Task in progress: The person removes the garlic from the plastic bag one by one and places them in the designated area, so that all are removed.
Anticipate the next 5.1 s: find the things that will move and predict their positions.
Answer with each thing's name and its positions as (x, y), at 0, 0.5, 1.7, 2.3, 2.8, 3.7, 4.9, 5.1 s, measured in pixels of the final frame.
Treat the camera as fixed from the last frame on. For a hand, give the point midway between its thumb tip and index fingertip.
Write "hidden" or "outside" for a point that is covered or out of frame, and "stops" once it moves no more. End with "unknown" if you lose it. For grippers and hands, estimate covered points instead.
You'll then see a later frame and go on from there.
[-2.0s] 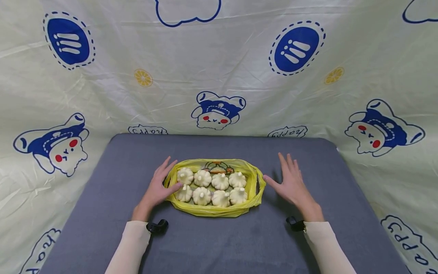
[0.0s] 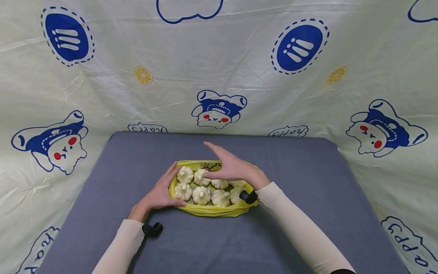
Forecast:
white garlic bulb: (185, 175) (185, 175) (185, 175) (185, 176) (185, 174) (208, 159) (267, 164) (268, 165)
right hand: (211, 157) (198, 163) (191, 172) (190, 173) (191, 170) (216, 156) (276, 161) (278, 161)

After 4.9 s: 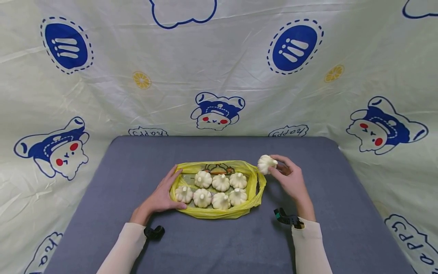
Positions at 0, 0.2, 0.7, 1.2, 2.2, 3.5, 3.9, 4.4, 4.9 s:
white garlic bulb: (266, 164) (268, 165) (271, 170) (270, 172) stops
right hand: (276, 162) (278, 162) (281, 166) (279, 167) (274, 171) (274, 164) (259, 158) (226, 164) (198, 172)

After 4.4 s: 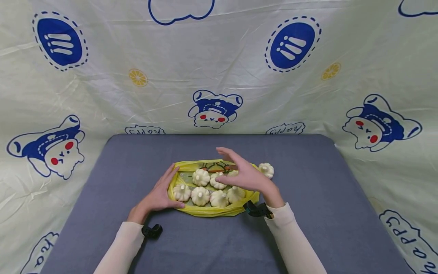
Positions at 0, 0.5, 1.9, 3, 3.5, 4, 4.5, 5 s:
white garlic bulb: (181, 193) (181, 193) (181, 193) (180, 192) (181, 186) (181, 183) (192, 176) (211, 171)
right hand: (224, 162) (196, 170) (185, 187) (185, 189) (186, 183) (186, 180) (200, 172) (220, 168)

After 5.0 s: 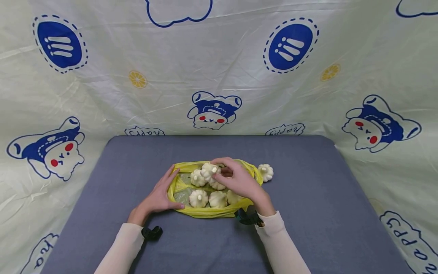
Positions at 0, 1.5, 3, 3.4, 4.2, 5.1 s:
white garlic bulb: (210, 172) (265, 167) (283, 170) (283, 172) stops
right hand: (219, 169) (275, 164) (293, 166) (293, 168) stops

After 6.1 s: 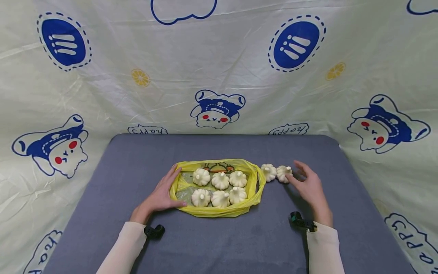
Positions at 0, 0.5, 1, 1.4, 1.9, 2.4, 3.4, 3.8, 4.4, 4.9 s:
right hand: (296, 166) (284, 161) (254, 158) (227, 155) (209, 158) (204, 165) (206, 174) (207, 175) (206, 173) (206, 169)

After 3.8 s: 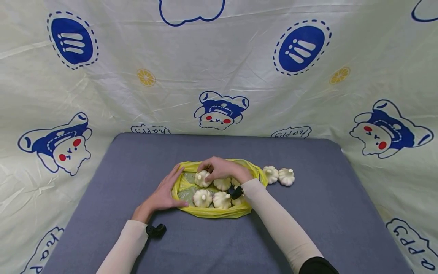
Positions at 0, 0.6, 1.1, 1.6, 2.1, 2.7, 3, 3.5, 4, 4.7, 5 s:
white garlic bulb: (203, 179) (202, 177) (202, 172) (204, 166) (214, 159) (233, 164) (247, 163) (272, 166) (293, 165) (309, 171) (311, 174)
right hand: (209, 176) (208, 174) (209, 170) (212, 163) (223, 157) (243, 163) (258, 164) (283, 166) (303, 165) (317, 169) (320, 173)

